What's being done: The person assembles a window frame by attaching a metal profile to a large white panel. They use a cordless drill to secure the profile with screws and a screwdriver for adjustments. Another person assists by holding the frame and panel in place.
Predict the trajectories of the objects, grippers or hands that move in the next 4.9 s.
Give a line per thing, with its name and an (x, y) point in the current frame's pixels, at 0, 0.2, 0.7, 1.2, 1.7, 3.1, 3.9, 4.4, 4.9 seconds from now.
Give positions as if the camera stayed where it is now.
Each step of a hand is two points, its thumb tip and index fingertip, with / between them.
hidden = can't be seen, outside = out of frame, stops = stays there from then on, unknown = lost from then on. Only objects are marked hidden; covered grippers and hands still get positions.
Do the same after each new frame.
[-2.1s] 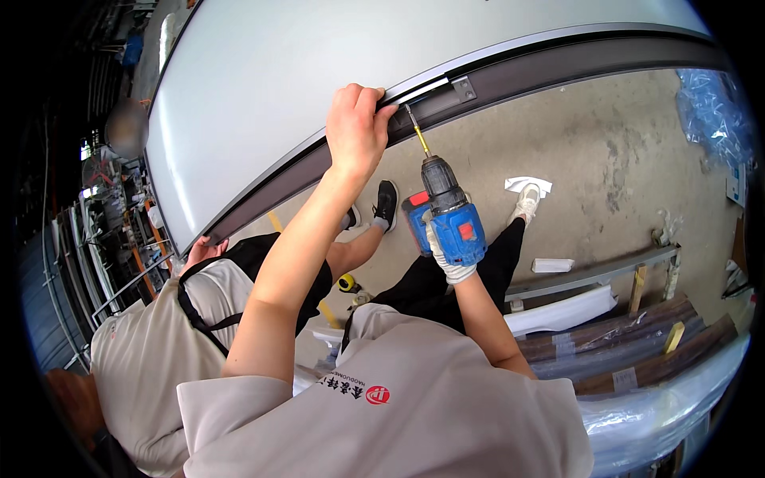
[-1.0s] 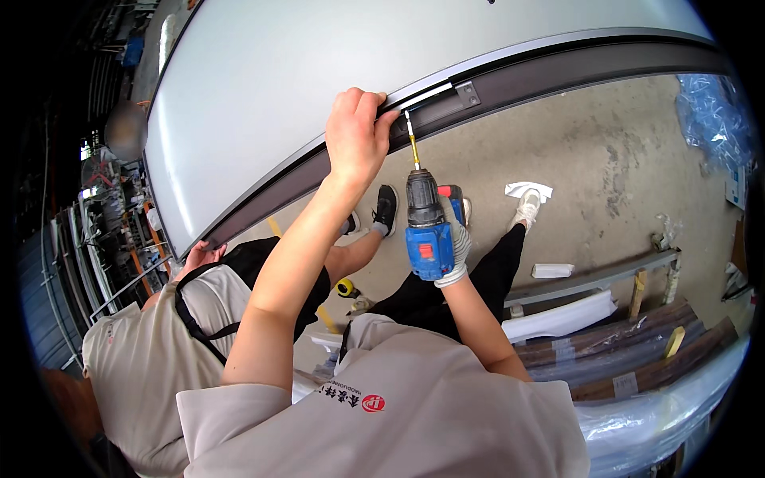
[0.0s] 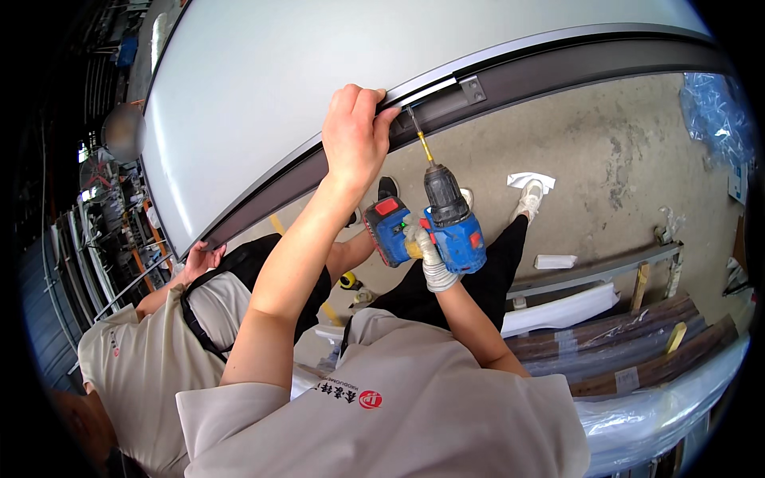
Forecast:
blue cordless drill: (452, 229) (460, 230) (457, 231) (432, 243) (451, 238) (454, 235) (458, 234) (452, 236) (457, 225)
right hand: (415, 231)/(414, 218) (423, 229)/(424, 223) (419, 232)/(415, 216) (408, 234)/(408, 226) (440, 228)/(424, 217) (455, 218)/(432, 217) (418, 237)/(421, 219) (413, 232)/(417, 217) (470, 216)/(438, 206)

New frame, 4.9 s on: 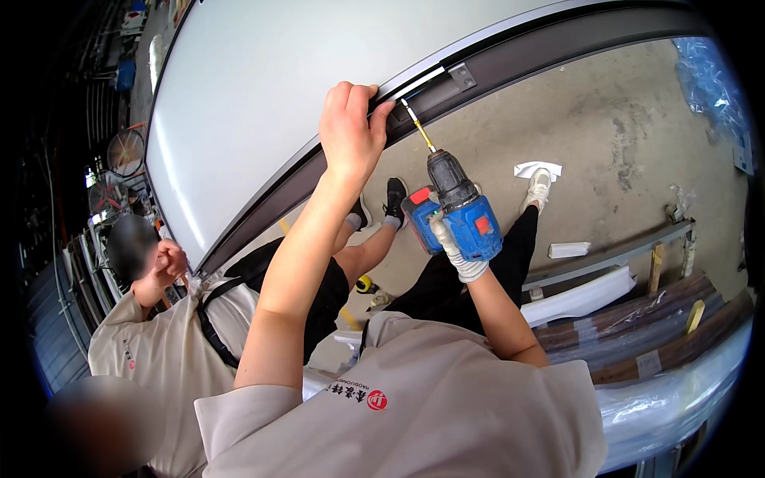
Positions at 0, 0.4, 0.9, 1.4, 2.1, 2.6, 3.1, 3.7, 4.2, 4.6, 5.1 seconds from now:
blue cordless drill: (464, 216) (467, 211) (459, 209) (461, 211) (459, 206) (450, 203) (483, 231) (512, 254) (509, 258) (494, 246) (479, 200)
small dark screw: hidden hidden hidden hidden hidden hidden hidden (428, 114) (454, 125) (442, 116) (423, 80)
left hand: (387, 104)/(372, 95) (386, 102)/(373, 93) (387, 100)/(374, 90) (385, 103)/(379, 87) (383, 104)/(390, 99) (384, 102)/(398, 92) (389, 106)/(398, 99) (423, 108)/(429, 104) (442, 116)/(455, 123) (433, 109)/(442, 118) (416, 79)/(418, 85)
right hand: (476, 206)/(443, 199) (450, 220)/(444, 196) (435, 219)/(434, 200) (460, 206)/(444, 193) (431, 223)/(433, 204) (452, 207)/(448, 193) (478, 222)/(477, 211) (510, 260)/(508, 232) (504, 264)/(496, 247) (499, 238)/(477, 232) (472, 206)/(469, 191)

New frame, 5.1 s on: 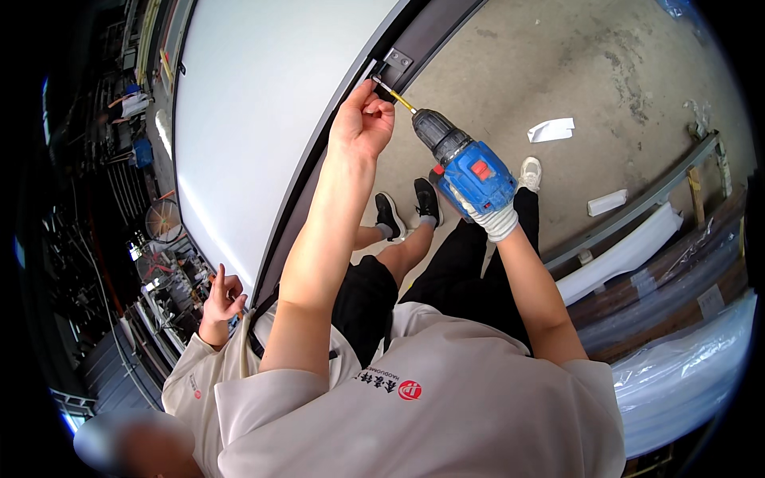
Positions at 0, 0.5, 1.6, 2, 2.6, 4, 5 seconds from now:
blue cordless drill: (470, 168) (448, 183) (474, 178) (486, 170) (533, 158) (514, 223) (455, 192)
small dark screw: hidden hidden hidden outside outside (371, 131) (362, 104)
left hand: (366, 79)/(369, 83) (353, 99)/(337, 81) (354, 101)/(344, 89) (363, 97)/(351, 86) (387, 13)/(356, 10) (364, 123)/(382, 129) (355, 111)/(367, 105)
right hand: (465, 176)/(458, 162) (445, 177)/(449, 147) (461, 181)/(441, 172) (492, 159)/(465, 158) (510, 179)/(504, 162) (488, 247)/(491, 212) (448, 190)/(435, 174)

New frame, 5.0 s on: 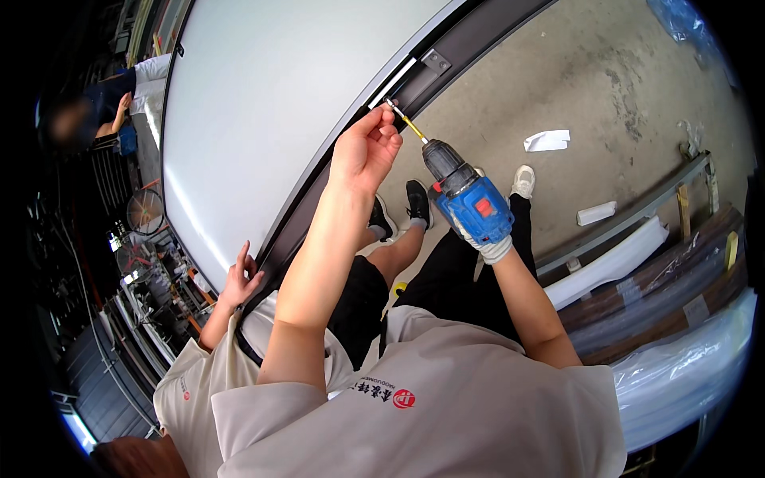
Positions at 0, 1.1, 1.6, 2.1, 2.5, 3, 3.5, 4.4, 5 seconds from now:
blue cordless drill: (470, 200) (476, 203) (478, 206) (476, 197) (516, 211) (586, 231) (661, 222) (660, 193) (727, 143)
left hand: (379, 109)/(391, 104) (373, 113)/(355, 103) (374, 112)/(357, 101) (373, 113)/(358, 103) (382, 105)/(358, 104) (378, 108)/(353, 109) unknown
right hand: (467, 198)/(447, 180) (447, 222)/(447, 200) (442, 224)/(440, 205) (473, 197)/(459, 181) (533, 201)/(520, 187) (563, 245)/(563, 226) (635, 235)/(636, 232) (632, 203)/(637, 194) (692, 150)/(692, 134)

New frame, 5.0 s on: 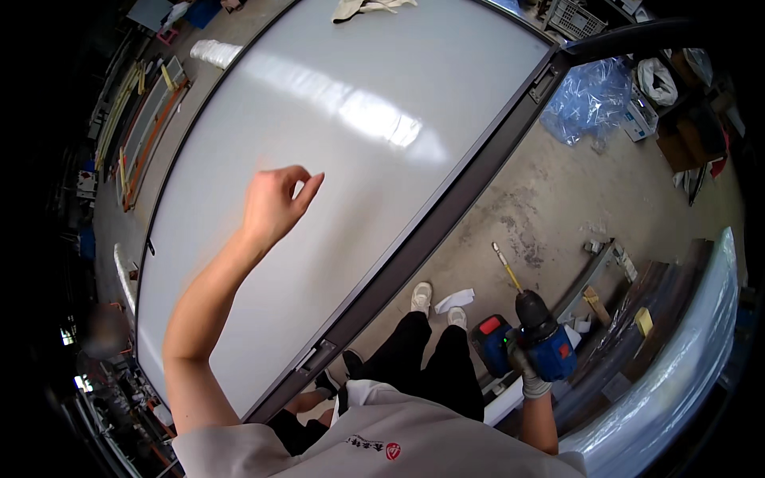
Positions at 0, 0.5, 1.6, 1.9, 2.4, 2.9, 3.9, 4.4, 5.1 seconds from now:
blue cordless drill: (543, 344) (408, 184) (316, 161) (323, 158) stops
left hand: (321, 190)/(308, 197) (327, 335)/(317, 336) (382, 309)/(378, 308) (401, 278)/(391, 281) (470, 261)/(445, 267) (567, 241)/(570, 224) (543, 102)/(537, 95) (578, 104)/(568, 100) (497, 52)/(489, 60)
right hand: (519, 347)/(524, 330) (439, 207)/(438, 159) (382, 189)/(377, 148) (484, 213)/(492, 168) (511, 306)/(525, 276) (552, 336)/(565, 320) (603, 294)/(604, 294) (641, 222)/(635, 226) (586, 32)/(585, 36)

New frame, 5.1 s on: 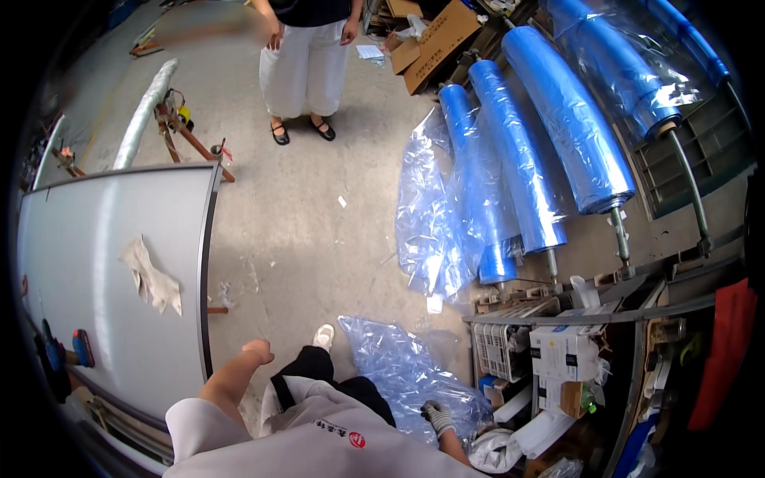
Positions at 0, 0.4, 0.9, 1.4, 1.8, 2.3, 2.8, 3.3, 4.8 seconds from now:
green and orange screwdriver: hidden hidden hidden hidden hidden hidden (445, 10) hidden (376, 65)
left hand: (273, 356)/(268, 350) (361, 242)/(357, 237) (288, 184)/(282, 189) (357, 84)/(352, 88) (401, 38)/(399, 39) (392, 36)/(390, 39) (443, 10)/(442, 10) (450, 14)/(452, 12) (406, 50)/(405, 48)
right hand: (424, 405)/(424, 403) (425, 344)/(427, 348) (429, 141)/(428, 144) (443, 115)/(447, 122) (448, 60)/(454, 64) (458, 18)/(466, 16) (441, 24)/(448, 27) (427, 22)/(431, 28) (372, 67)/(377, 69)

